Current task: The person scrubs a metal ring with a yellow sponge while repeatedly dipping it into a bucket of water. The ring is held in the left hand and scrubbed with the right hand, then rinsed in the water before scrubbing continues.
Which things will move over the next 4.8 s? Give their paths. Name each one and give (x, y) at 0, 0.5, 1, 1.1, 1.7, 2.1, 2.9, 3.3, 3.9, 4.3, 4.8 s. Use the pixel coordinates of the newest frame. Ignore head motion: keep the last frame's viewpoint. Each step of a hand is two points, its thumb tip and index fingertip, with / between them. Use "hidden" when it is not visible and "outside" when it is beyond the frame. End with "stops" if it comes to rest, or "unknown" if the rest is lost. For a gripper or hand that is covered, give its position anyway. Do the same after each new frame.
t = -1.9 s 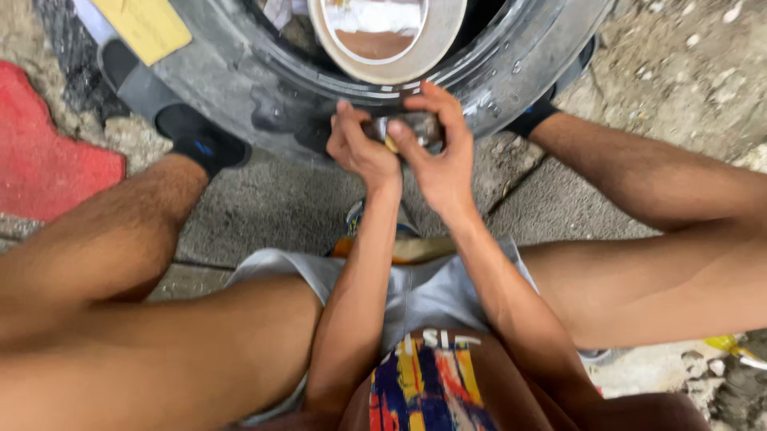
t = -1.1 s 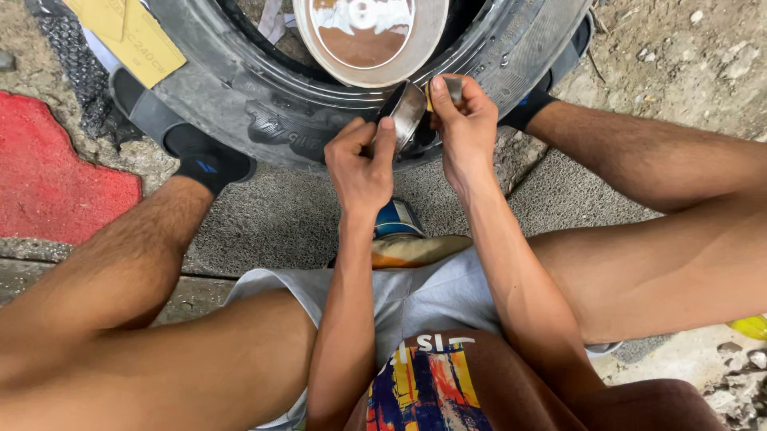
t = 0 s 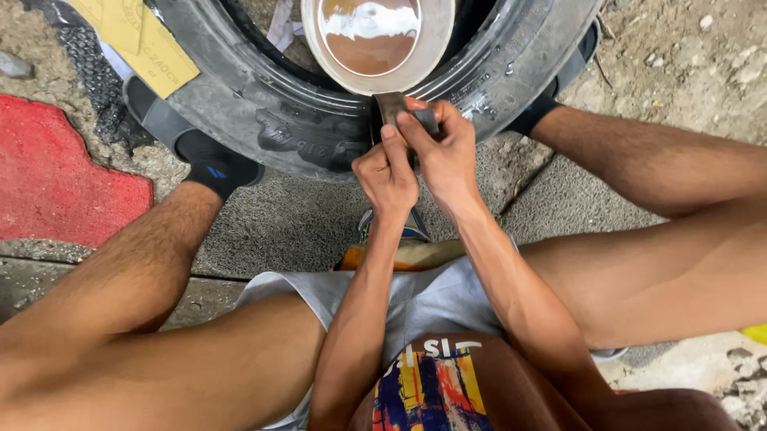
metal ring: (389, 116) (392, 123) (394, 133) (393, 133) (383, 58) outside (366, 12) (335, 10) (382, 75) (378, 93) (381, 81)
small yellow and dark scrubbing pad: (423, 121) (416, 116) (420, 110) (418, 108) (446, 74) (425, 18) hidden hidden outside (412, 72) (428, 117)
left hand: (391, 128)/(406, 156) (393, 133)/(404, 154) (388, 143)/(394, 165) (389, 144)/(392, 162) (425, 73)/(408, 84) (394, 27)/(389, 37) (378, 29)/(367, 17) (328, 3)/(348, 23) (362, 70)/(374, 121) (375, 82)/(399, 110) (371, 61)/(389, 102)
right hand: (405, 107)/(420, 124) (406, 105)/(420, 116) (412, 87)/(415, 91) (406, 92)/(406, 91) (473, 41)/(441, 59) (426, 2)/outside outside (357, 12)/outside outside (382, 70)/(388, 71) (392, 93)/(396, 91)

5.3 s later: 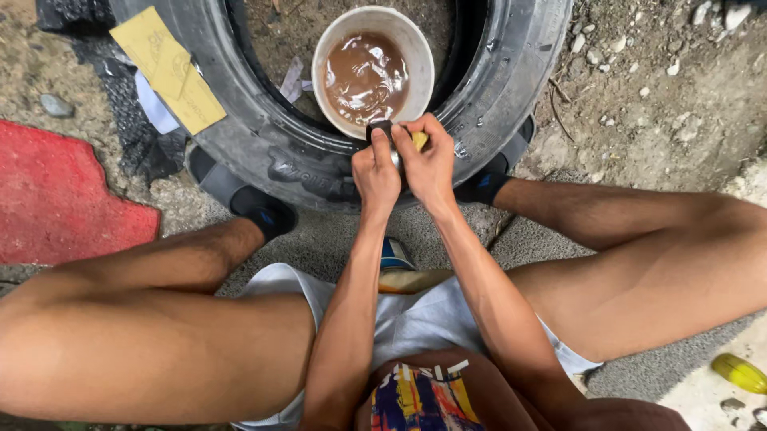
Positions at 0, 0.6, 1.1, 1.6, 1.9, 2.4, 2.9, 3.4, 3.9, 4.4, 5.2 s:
small yellow and dark scrubbing pad: (418, 140) (420, 135) (426, 148) (419, 146) (412, 149) (411, 143) (421, 160) (419, 143) (422, 163) (419, 140) (434, 144)
right hand: (398, 143)/(404, 150) (401, 123)/(414, 135) (423, 132)/(432, 141) (422, 132)/(432, 149) (436, 126)/(423, 151) (399, 147)/(406, 148) (405, 145)/(415, 151) (404, 143)/(413, 150) (401, 143)/(411, 149) (401, 138)/(411, 145) (428, 133)/(422, 134)

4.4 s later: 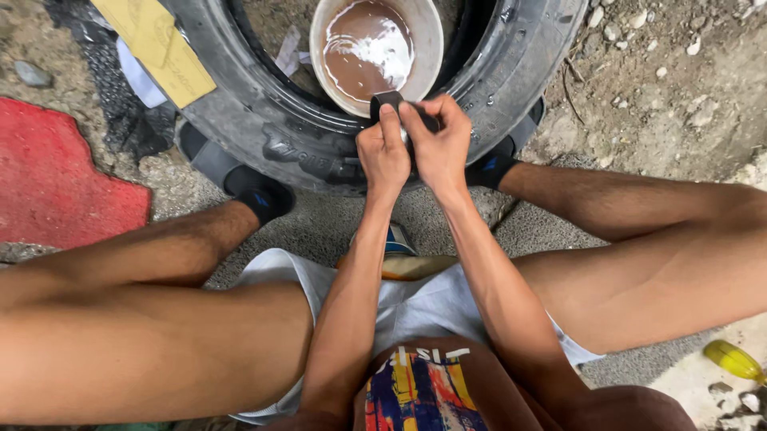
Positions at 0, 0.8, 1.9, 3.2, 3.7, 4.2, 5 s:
metal ring: (391, 115) (397, 122) (401, 132) (366, 42) (368, 44) (370, 47) (372, 113)
small yellow and dark scrubbing pad: (425, 119) (442, 123) (416, 97) (420, 40) hidden hidden (380, 64)
left hand: (387, 105)/(399, 141) (391, 104)/(400, 134) (389, 123)/(400, 151) (394, 67)/(391, 73) (365, 73)/(361, 73) (369, 76)/(368, 70) (329, 95)/(376, 99)
right hand: (407, 116)/(417, 124) (436, 111)/(430, 113) (398, 92)/(412, 100) (415, 24)/(411, 31) (365, 30)/(373, 26) (371, 6)/(361, 10) (386, 38)/(362, 63)

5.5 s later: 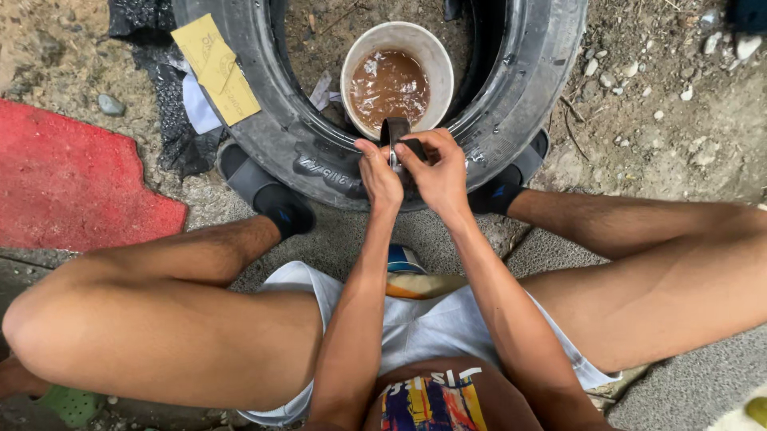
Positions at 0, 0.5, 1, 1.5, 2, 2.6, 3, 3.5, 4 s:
small yellow and dark scrubbing pad: (413, 148) (412, 141) (419, 126) (423, 132) (417, 148) (420, 115) (404, 107) (389, 99) (390, 112)
left hand: (361, 139)/(401, 158) (376, 140)/(397, 167) (384, 143)/(399, 170) (383, 142)/(393, 173) (381, 146)/(392, 175) (388, 143)/(395, 175) (383, 144)/(403, 166) (383, 129)/(390, 160) (386, 126)/(398, 140)
right hand: (399, 147)/(404, 142) (387, 140)/(391, 134) (401, 121)/(411, 126) (400, 128)/(410, 132) (393, 143)/(407, 144) (399, 110)/(411, 116) (400, 80)/(407, 80) (376, 94)/(384, 106) (389, 100)/(403, 115)

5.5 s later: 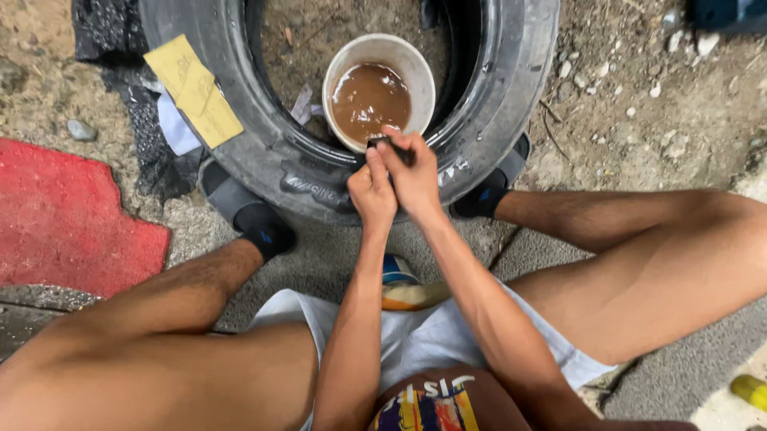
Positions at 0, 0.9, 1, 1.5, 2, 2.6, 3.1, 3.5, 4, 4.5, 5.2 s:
metal ring: (380, 148) (401, 156) (402, 156) (401, 150) (400, 145) (398, 143) (396, 148) (400, 146) (396, 138) (385, 113) (375, 94)
small yellow and dark scrubbing pad: (403, 152) (432, 158) (436, 161) (426, 163) (423, 158) (424, 161) (421, 143) (424, 133) (421, 135) (457, 105) (418, 105)
left hand: (375, 153)/(391, 167) (394, 138)/(398, 134) (394, 140)/(398, 133) (383, 129)/(392, 126) (379, 122)/(387, 118) (386, 123)/(394, 125) (383, 129)/(391, 126) (387, 126)/(394, 124) (380, 115)/(380, 106) (424, 115)/(399, 88) (393, 99)/(384, 79)
right hand: (385, 144)/(398, 150) (423, 157)/(426, 147) (425, 161)/(426, 153) (408, 156)/(416, 161) (410, 158)/(419, 166) (411, 146)/(423, 158) (404, 141)/(418, 154) (404, 130)/(418, 145) (401, 124)/(418, 133) (452, 90)/(444, 90) (410, 100)/(403, 96)

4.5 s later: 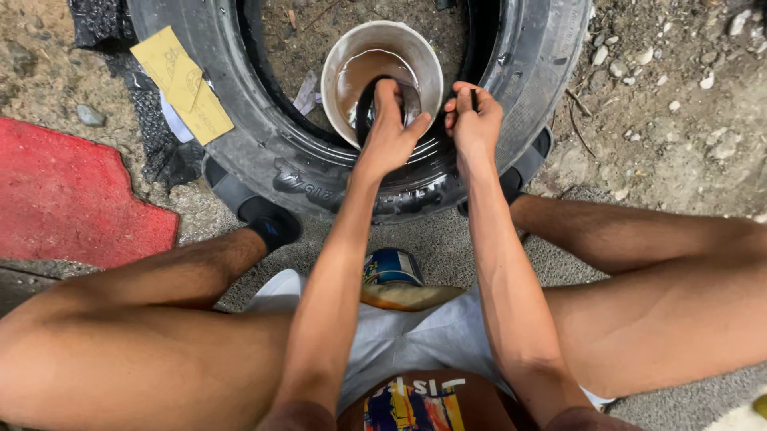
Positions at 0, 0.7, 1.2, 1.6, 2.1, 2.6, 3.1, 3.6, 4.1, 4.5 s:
metal ring: (386, 110) (383, 82) (371, 84) (357, 87) (345, 101) (356, 131) (369, 96) (369, 95) (309, 76) (312, 52)
small yellow and dark scrubbing pad: (467, 102) (425, 100) (454, 59) (430, 63) (396, 68) (360, 73) hidden hidden hidden (370, 29)
left hand: (428, 114)/(402, 82) (403, 88)/(394, 65) (420, 112)/(415, 92) (300, 50)/(367, 63) (292, 109)/(358, 96) (355, 117)/(366, 116) (332, 76)/(368, 61) (319, 51)/(364, 55) (220, 74)/(301, 36) (227, 51)/(295, 7)
right hand: (462, 85)/(454, 84) (416, 93)/(409, 89) (450, 52)/(444, 45) (389, 70)/(390, 66) (353, 115)/(360, 110) (353, 75)/(350, 89) (330, 161)/(312, 138) (421, 134)/(404, 126) (377, 98)/(379, 97) (351, 15)/(349, 18)

